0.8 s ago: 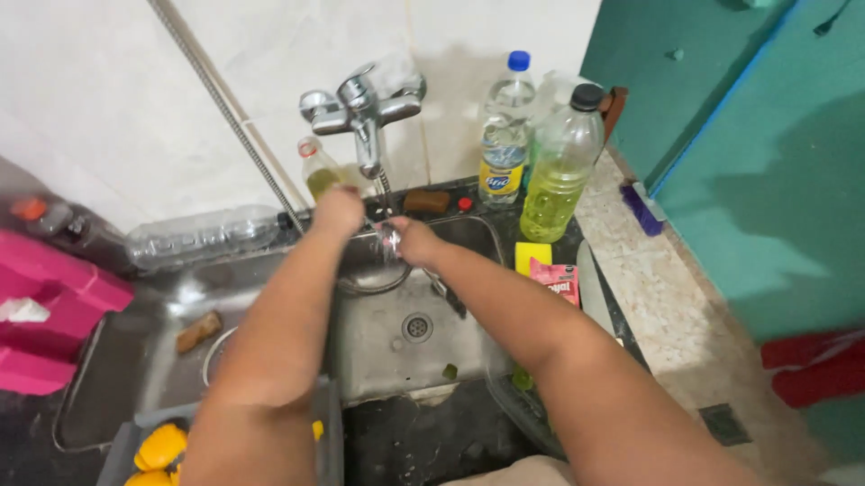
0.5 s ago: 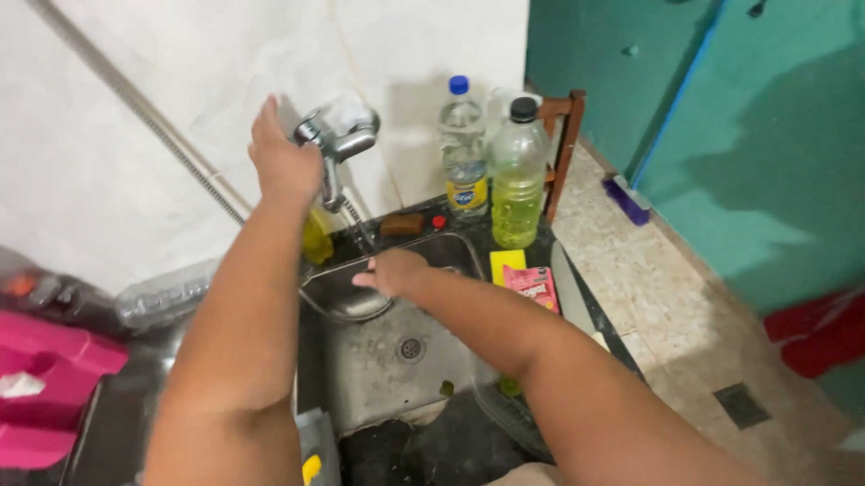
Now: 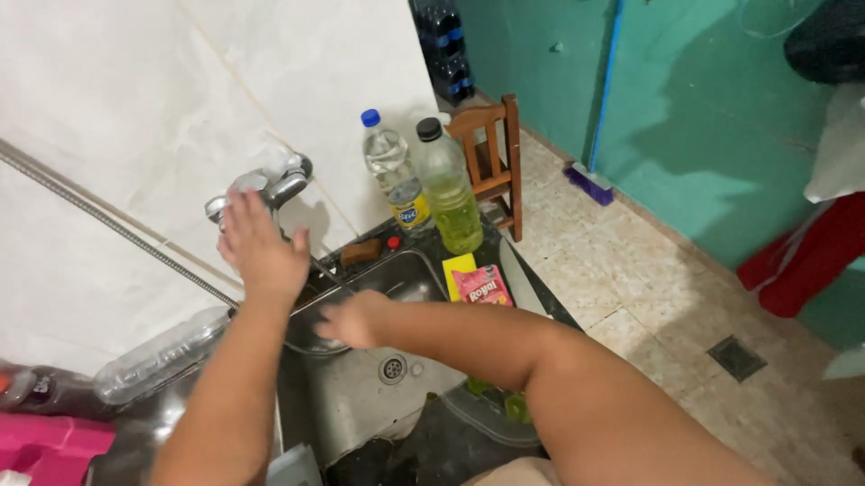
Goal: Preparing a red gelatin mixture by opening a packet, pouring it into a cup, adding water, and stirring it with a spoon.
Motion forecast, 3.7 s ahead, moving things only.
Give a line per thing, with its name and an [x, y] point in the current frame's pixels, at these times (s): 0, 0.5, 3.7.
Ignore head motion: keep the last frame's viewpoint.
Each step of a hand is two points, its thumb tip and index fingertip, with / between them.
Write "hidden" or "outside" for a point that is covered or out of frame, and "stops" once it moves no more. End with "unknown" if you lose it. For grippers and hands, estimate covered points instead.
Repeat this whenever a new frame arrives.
left hand: [301, 239]/[258, 196] [361, 343]/[354, 332] unknown
right hand: [334, 325]/[314, 319] [385, 345]/[378, 328] outside

